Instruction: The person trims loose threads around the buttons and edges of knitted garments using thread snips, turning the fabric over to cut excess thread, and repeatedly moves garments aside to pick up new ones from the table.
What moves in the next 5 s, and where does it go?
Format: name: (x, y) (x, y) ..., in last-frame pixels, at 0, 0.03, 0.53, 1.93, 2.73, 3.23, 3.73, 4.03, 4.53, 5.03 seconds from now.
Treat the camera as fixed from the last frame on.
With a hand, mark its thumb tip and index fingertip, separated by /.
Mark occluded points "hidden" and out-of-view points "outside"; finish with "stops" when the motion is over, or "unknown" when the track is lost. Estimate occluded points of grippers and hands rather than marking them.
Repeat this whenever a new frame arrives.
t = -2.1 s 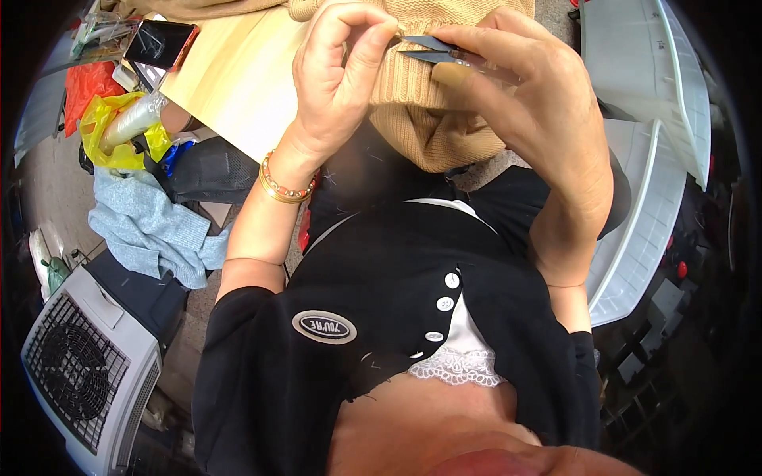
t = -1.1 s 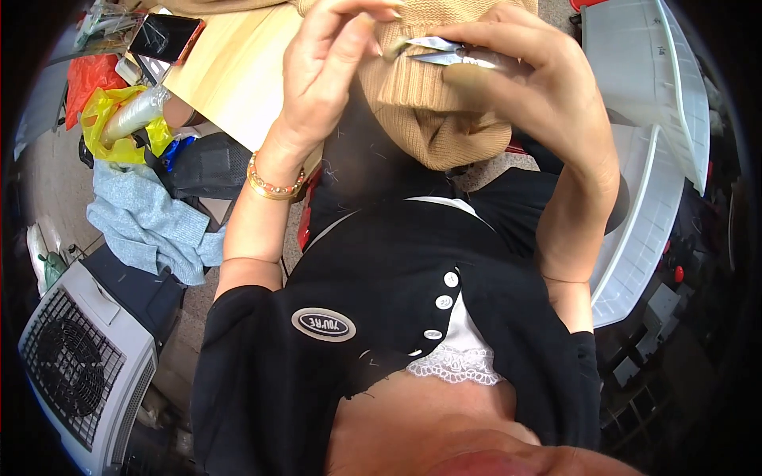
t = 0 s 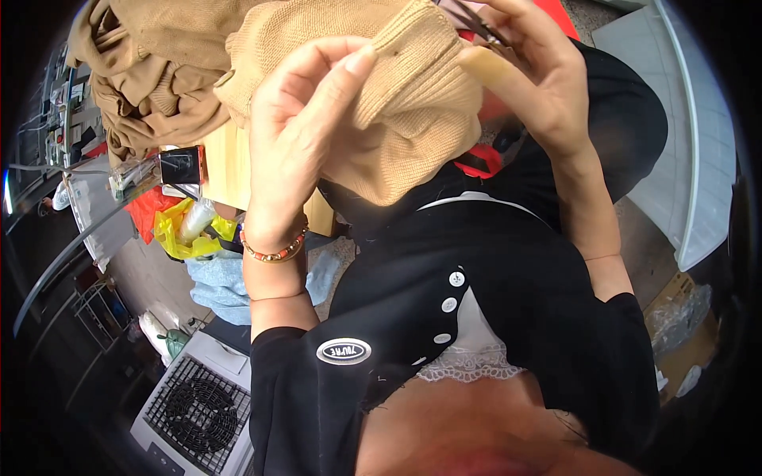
metal thread snips: (482, 24) (486, 23) (477, 30) (427, 55) (426, 53) (495, 30) (503, 4) (413, 48) (405, 51) (480, 10)
tan knitted cardigan: (387, 107) (388, 106) (389, 115) (379, 113) (374, 118) (366, 106) (363, 110) (356, 119) (361, 123) (358, 110)
left hand: (359, 54)/(372, 48) (356, 52)/(369, 45) (392, 61)/(395, 58) (340, 42)/(362, 30) (351, 44)/(357, 14) (319, 55)/outside (312, 78)/(341, 56) (315, 67)/(343, 52) (326, 69)/(350, 55) (330, 71)/(339, 42)
right hand: (461, 41)/outside (460, 47)/outside (448, 54)/(441, 11) (424, 79)/(406, 13) (424, 69)/(406, 25) (458, 70)/(461, 32) (477, 20)/outside (418, 75)/(383, 27) (419, 70)/(382, 33) (441, 38)/(439, 13)

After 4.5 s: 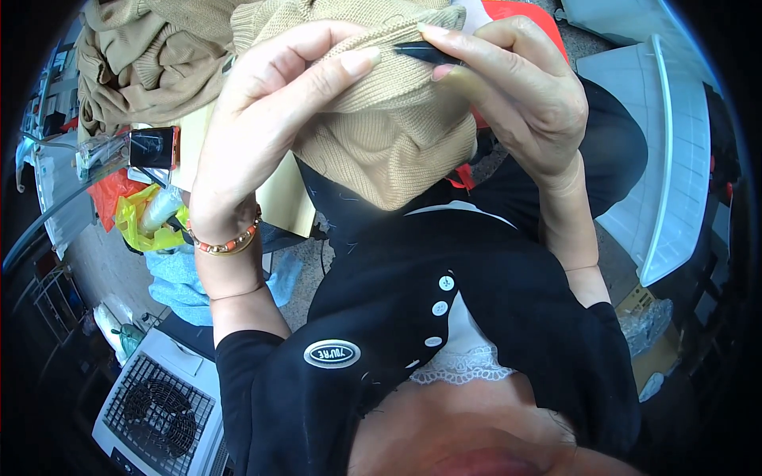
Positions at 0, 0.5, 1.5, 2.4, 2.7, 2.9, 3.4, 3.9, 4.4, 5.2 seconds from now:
metal thread snips: (443, 55) (529, 35) (423, 35) (374, 37) (300, 85) (301, 72) (295, 67) (356, 22) outside (521, 55)
tan knitted cardigan: (383, 119) (379, 105) (362, 107) (323, 106) (289, 130) (318, 115) (293, 129) (309, 96) (348, 87) (368, 68)
left hand: (363, 55)/(382, 46) (359, 58)/(370, 30) (326, 38)/(350, 29) (224, 87)/(247, 63) (205, 146)/(195, 121) (252, 89)/(258, 61) (226, 126)/(216, 103) (226, 97)/(220, 67) (244, 55)/(286, 24) (315, 103)/(250, 19)
right hand: (450, 76)/(428, 32) (485, 51)/(485, 26) (419, 63)/(404, 9) (382, 72)/(345, 14) (340, 90)/(281, 66) (336, 75)/(282, 58) (325, 70)/(280, 53) (340, 55)/(339, 10) (551, 14)/outside (476, 60)/outside

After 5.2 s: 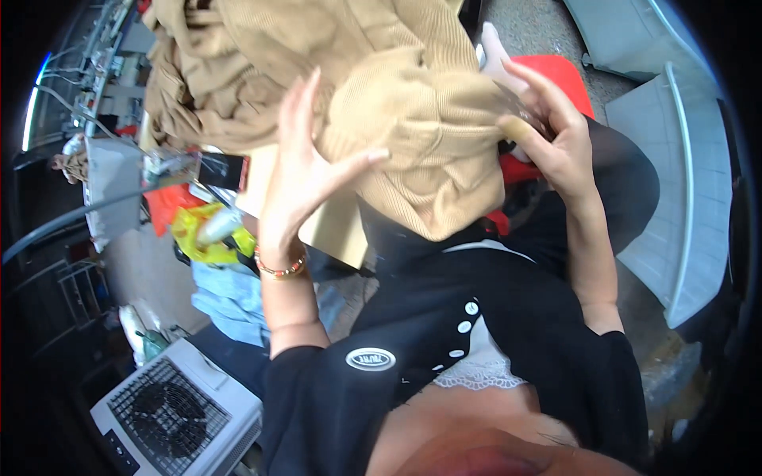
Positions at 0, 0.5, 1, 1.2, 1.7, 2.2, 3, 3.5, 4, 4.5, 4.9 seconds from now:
metal thread snips: (533, 117) (565, 129) (644, 140) (643, 139) (639, 144) (622, 145) (615, 139) (585, 113) (589, 127) (591, 108) (532, 74)
tan knitted cardigan: (417, 131) (423, 125) (693, 127) (684, 174) outside hidden hidden hidden hidden hidden hidden
tan knitted cardigan: hidden hidden hidden hidden hidden outside outside (327, 69) (367, 114) (359, 97) (413, 132)
left hand: (375, 155)/(324, 79) (371, 183)/(376, 120) (674, 285)/(695, 298) (653, 281)/(676, 291) unknown
right hand: (499, 124)/(503, 66) (553, 130)/(554, 104) (632, 132)/(625, 113) (632, 136)/(623, 116) (626, 139)/(621, 124) (606, 142)/(603, 127) (600, 136)/(593, 121) (566, 117)/(561, 100) (569, 129)/(561, 113) (576, 122)/(565, 99) (507, 108)/(478, 70)

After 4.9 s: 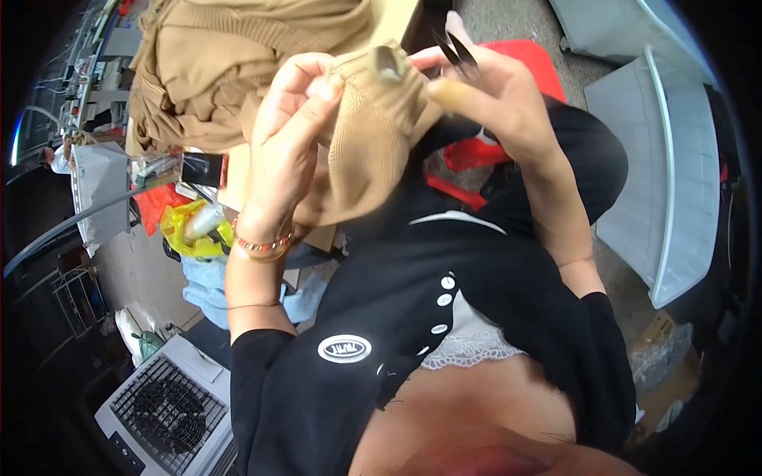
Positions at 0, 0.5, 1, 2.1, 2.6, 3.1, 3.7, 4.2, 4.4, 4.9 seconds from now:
metal thread snips: (462, 62) (470, 79) (508, 64) (420, 149) (400, 144) (386, 104) (380, 88) (409, 91) (419, 94) (412, 97)
tan knitted cardigan: (351, 125) (363, 140) (367, 142) (362, 143) (356, 150) (360, 141) (364, 133) (340, 145) (338, 150) (345, 152)
left hand: (335, 82)/(343, 60) (336, 126)/(329, 98) (321, 133)/(312, 109) (351, 115)/(361, 100) (352, 110)/(354, 103) (347, 100)/(341, 97) (350, 99)/(344, 97) (266, 103)/(280, 90) (256, 124)/(269, 107) (311, 141)/(305, 123)
right hand: (436, 95)/(413, 64) (432, 105)/(427, 92) (483, 81)/(478, 73) (412, 164)/(394, 127) (403, 153)/(388, 125) (388, 108)/(384, 74) (384, 100)/(372, 78) (414, 109)/(403, 80) (426, 110)/(415, 81) (413, 118)/(400, 86)

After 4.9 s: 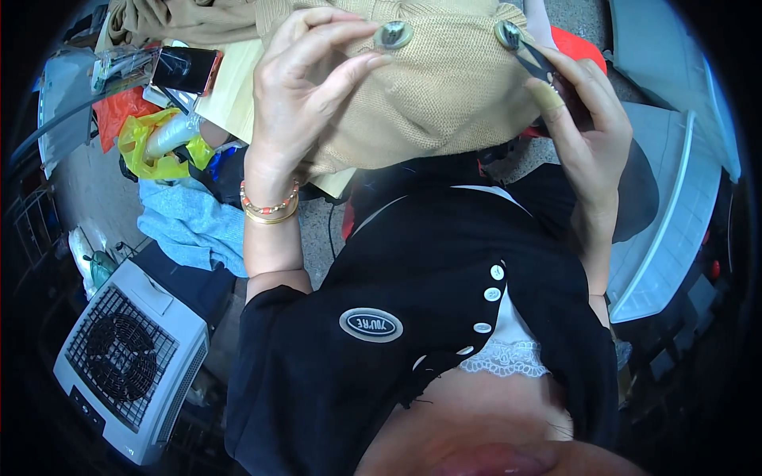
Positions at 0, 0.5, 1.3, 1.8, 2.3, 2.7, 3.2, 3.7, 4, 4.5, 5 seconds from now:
metal thread snips: (542, 68) (433, 63) (403, 21) (408, 26) (452, 28) (486, 45) (642, 98) (571, 71) (558, 74) (452, 66) (463, 71)
tan knitted cardigan: (423, 89) (384, 92) (381, 85) (391, 87) (390, 86) (394, 88) (437, 86) (420, 85) (430, 85) (405, 90) (414, 95)
left hand: (370, 57)/(374, 31) (362, 44)/(365, 30) (361, 28)/(355, 21) (374, 39)/(369, 29) (349, 37)/(340, 13) (341, 51)/(348, 26) (391, 38)/outside (366, 46)/(363, 13) (397, 55)/(391, 26) (386, 41)/(385, 24) (394, 41)/(398, 27)
right hand: (529, 89)/(536, 48) (451, 83)/(431, 43) (408, 15)/outside (454, 52)/(416, 3) (462, 48)/(455, 14) (472, 53)/(472, 29) (606, 78)/(607, 63) (550, 71)/(546, 49) (538, 81)/(550, 40) (472, 90)/(459, 52) (468, 95)/(468, 55)

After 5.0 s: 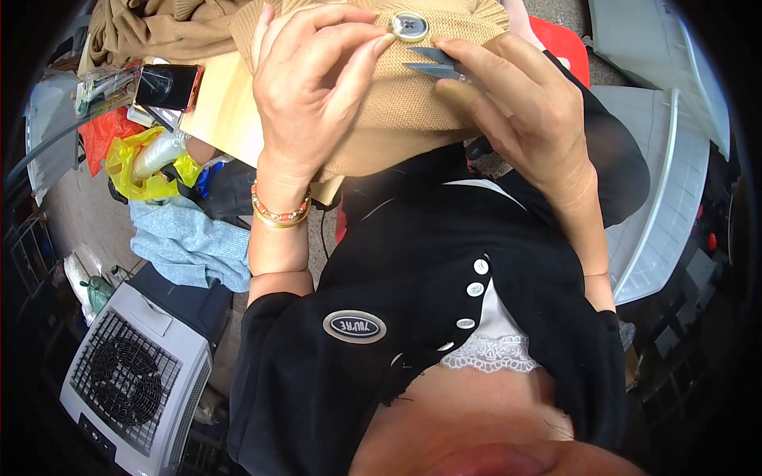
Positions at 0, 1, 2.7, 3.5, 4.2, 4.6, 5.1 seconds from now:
metal thread snips: (446, 67) (432, 33) (531, 24) (483, 71) (457, 30) (469, 25) (476, 26)
tan knitted cardigan: (399, 95) (402, 82) (420, 85) (433, 94) (429, 86) (438, 85) (394, 93)
left hand: (375, 42)/(378, 28) (381, 53)/(380, 51) (342, 51)/(345, 26) (390, 40)/(384, 33) (385, 11)/(374, 2) (394, 12)/(380, 0) (240, 29)/(242, 22)
right hand: (452, 91)/(450, 51) (449, 50)/(441, 23) (508, 37)/(505, 18) (484, 90)/(474, 43) (467, 51)/(469, 16) (466, 47)/outside (489, 52)/(472, 7)

